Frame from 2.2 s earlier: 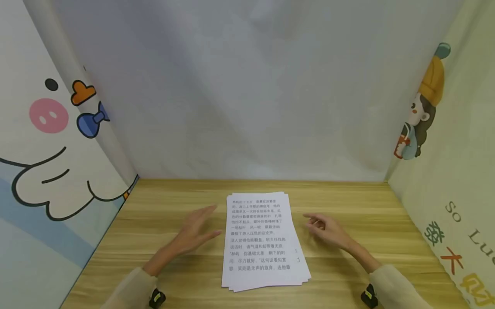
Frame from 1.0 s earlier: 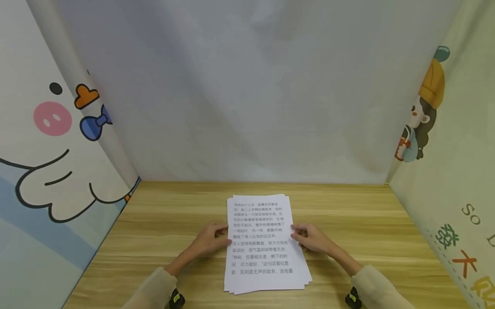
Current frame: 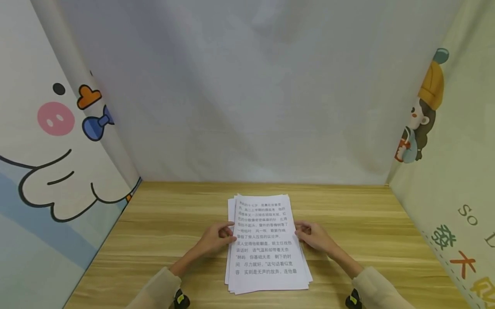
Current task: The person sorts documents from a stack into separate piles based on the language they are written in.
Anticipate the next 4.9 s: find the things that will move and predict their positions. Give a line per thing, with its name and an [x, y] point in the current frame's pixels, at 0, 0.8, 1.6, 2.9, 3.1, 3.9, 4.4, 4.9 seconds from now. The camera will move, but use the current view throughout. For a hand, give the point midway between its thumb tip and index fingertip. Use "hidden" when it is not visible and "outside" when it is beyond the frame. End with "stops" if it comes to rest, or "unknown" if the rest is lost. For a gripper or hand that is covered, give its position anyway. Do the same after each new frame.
sheet of paper with Chinese text: [265, 238] [268, 234] [252, 224] [202, 223] [194, 228] [184, 241] stops
left hand: [233, 227] [234, 222] [219, 216] [171, 213] [164, 217] [153, 232] [150, 226] [182, 224]
right hand: [289, 223] [292, 219] [280, 213] [232, 211] [225, 215] [219, 227] [217, 228] [243, 224]

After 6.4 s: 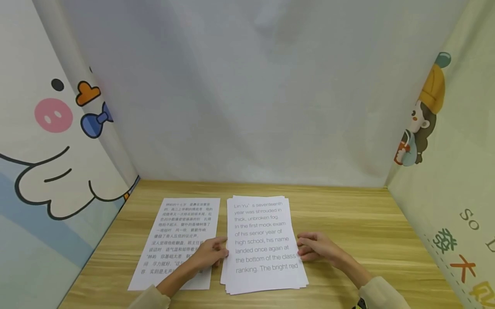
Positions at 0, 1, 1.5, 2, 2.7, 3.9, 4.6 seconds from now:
sheet of paper with English text: [262, 241] [262, 241] [260, 242] [260, 243] [259, 242] [269, 229] [280, 224]
left hand: [226, 239] [226, 239] [224, 239] [226, 237] [225, 239] [234, 225] [244, 219]
right hand: [293, 233] [289, 234] [287, 239] [286, 239] [286, 238] [296, 229] [307, 221]

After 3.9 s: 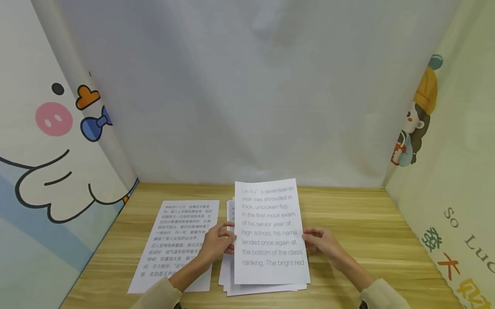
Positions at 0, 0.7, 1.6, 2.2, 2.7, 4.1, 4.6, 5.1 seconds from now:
sheet of paper with English text: [268, 230] [279, 225] [319, 218] [344, 220] [348, 228] [347, 239] stops
left hand: [233, 226] [243, 220] [283, 208] [303, 209] [307, 217] [295, 224] [272, 225] [236, 225]
right hand: [296, 230] [306, 221] [341, 217] [361, 218] [366, 225] [379, 235] [356, 227] [328, 227]

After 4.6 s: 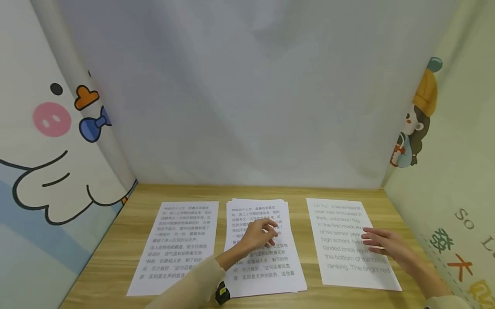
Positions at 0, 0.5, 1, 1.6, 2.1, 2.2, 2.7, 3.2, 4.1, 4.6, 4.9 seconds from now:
sheet of paper with Chinese text: [261, 244] [261, 244] [261, 244] [261, 244] [261, 243] [261, 243] [260, 244] [262, 244] [262, 238] [265, 229] [264, 224]
left hand: [272, 226] [236, 227] [223, 234] [225, 236] [226, 237] [226, 237] [226, 236] [228, 234] [228, 232] [228, 225] [227, 222]
right hand: [356, 228] [328, 228] [305, 232] [289, 239] [289, 238] [289, 239] [288, 236] [287, 239] [290, 237] [293, 229] [292, 226]

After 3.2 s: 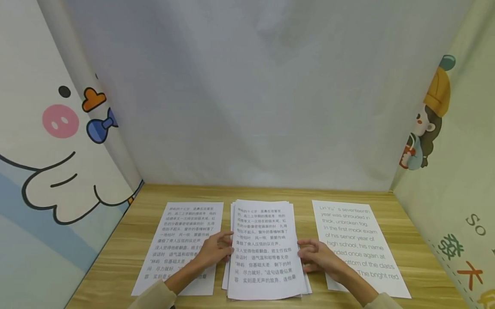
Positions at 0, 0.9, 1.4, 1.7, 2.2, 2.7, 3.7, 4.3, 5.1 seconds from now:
sheet of paper with Chinese text: [265, 246] [266, 241] [269, 231] [268, 226] [261, 224] [249, 224] [206, 228] [184, 237] [183, 246]
left hand: [231, 236] [232, 234] [232, 227] [231, 224] [225, 221] [214, 220] [173, 223] [156, 230] [150, 241]
right hand: [292, 242] [295, 240] [297, 232] [297, 228] [290, 228] [278, 227] [239, 226] [215, 233] [216, 243]

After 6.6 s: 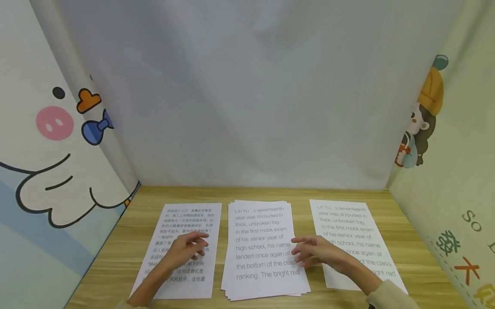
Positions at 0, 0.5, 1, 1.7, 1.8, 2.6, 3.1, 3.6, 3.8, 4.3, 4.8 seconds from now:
sheet of paper with English text: [263, 246] [263, 246] [263, 246] [263, 247] [263, 247] [262, 250] [263, 247] [266, 238] [271, 232] [285, 229] [311, 231]
left hand: [206, 235] [219, 231] [225, 232] [228, 231] [228, 231] [226, 238] [229, 243] [231, 238] [235, 235] [249, 231] [274, 235]
right hand: [289, 238] [290, 236] [289, 235] [290, 236] [290, 236] [287, 238] [289, 237] [294, 230] [297, 228] [311, 225] [335, 229]

